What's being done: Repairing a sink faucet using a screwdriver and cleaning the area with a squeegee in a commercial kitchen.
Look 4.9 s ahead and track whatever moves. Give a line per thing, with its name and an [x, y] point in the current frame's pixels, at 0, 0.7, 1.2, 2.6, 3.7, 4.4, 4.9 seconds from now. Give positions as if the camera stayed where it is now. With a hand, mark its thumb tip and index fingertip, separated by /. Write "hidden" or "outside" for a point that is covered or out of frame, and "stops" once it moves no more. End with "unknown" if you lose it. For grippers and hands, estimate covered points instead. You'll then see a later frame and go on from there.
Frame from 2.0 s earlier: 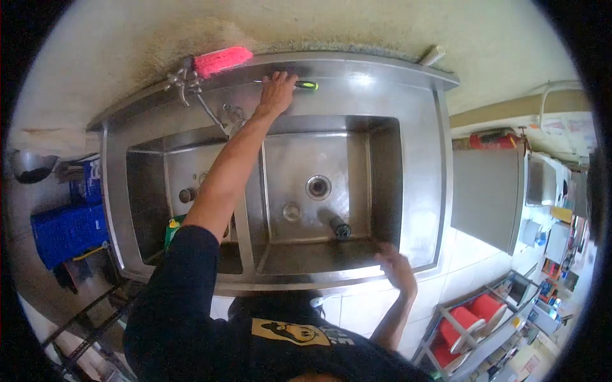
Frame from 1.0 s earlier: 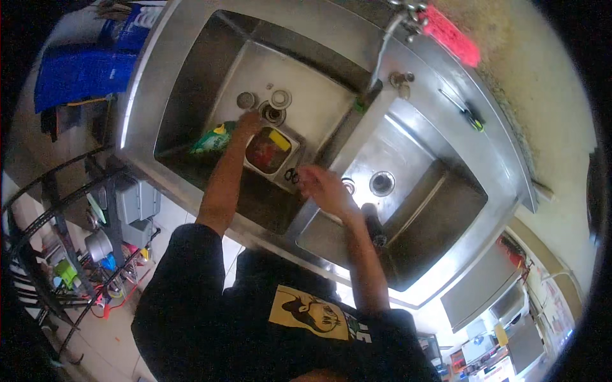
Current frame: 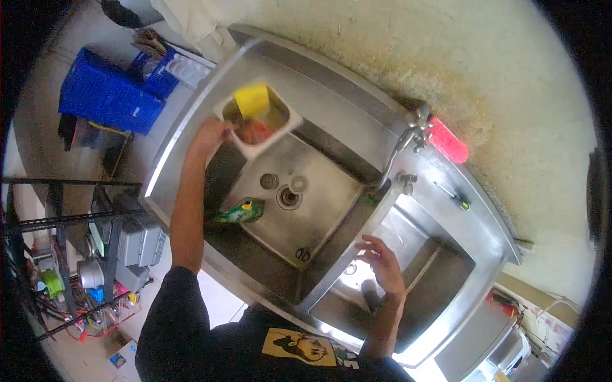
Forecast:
metal pan with yellow sponge: [256, 117] [236, 57] [237, 66] hidden [243, 61] stops
green Sunlight dish soap pouch: [240, 212] [240, 212] [240, 212] [291, 100] [288, 75] stops
round steel sink strainer: [299, 183] [299, 183] [299, 183] [299, 183] [304, 184] [344, 141] [380, 152]
small metal drain cup: [269, 180] [269, 180] [269, 180] [269, 180] [269, 180] [263, 199] [264, 221]
left hand: [234, 122]/[234, 124] [218, 67]/[219, 65] [215, 59]/[218, 61] [277, 83]/[262, 71] [268, 154]/[268, 140] [276, 204]/[273, 195] [270, 216]/[263, 204]
right hand: [367, 252]/[364, 237] [359, 258]/[359, 244] [348, 257]/[347, 247] [357, 278]/[356, 263] [298, 194]/[299, 178] [337, 153]/[362, 139] [363, 148]/[379, 138]

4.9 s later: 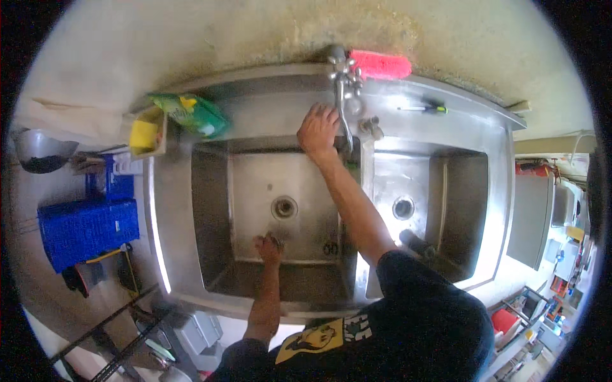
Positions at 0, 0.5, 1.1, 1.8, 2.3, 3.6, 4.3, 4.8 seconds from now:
round steel sink strainer: [321, 116] [361, 104] stops
small metal drain cup: [274, 242] [278, 235] [305, 128] [318, 94] [329, 96] stops
round steel sink strainer: hidden hidden [369, 229] [369, 229] [365, 231] [374, 104] stops
left hand: [276, 233]/[263, 227] [276, 237]/[258, 228] [318, 123]/[298, 100] [313, 109]/[287, 84] [303, 127]/[284, 105] [315, 119]/[298, 99] [278, 197]/[253, 169] [282, 282]/[263, 257]
right hand: [307, 121]/[315, 101] [316, 222]/[323, 214] [288, 242]/[294, 227] [361, 259]/[362, 250] [367, 235]/[372, 220] [376, 101]/[386, 99] [434, 186]/[439, 184] [414, 238]/[419, 235]

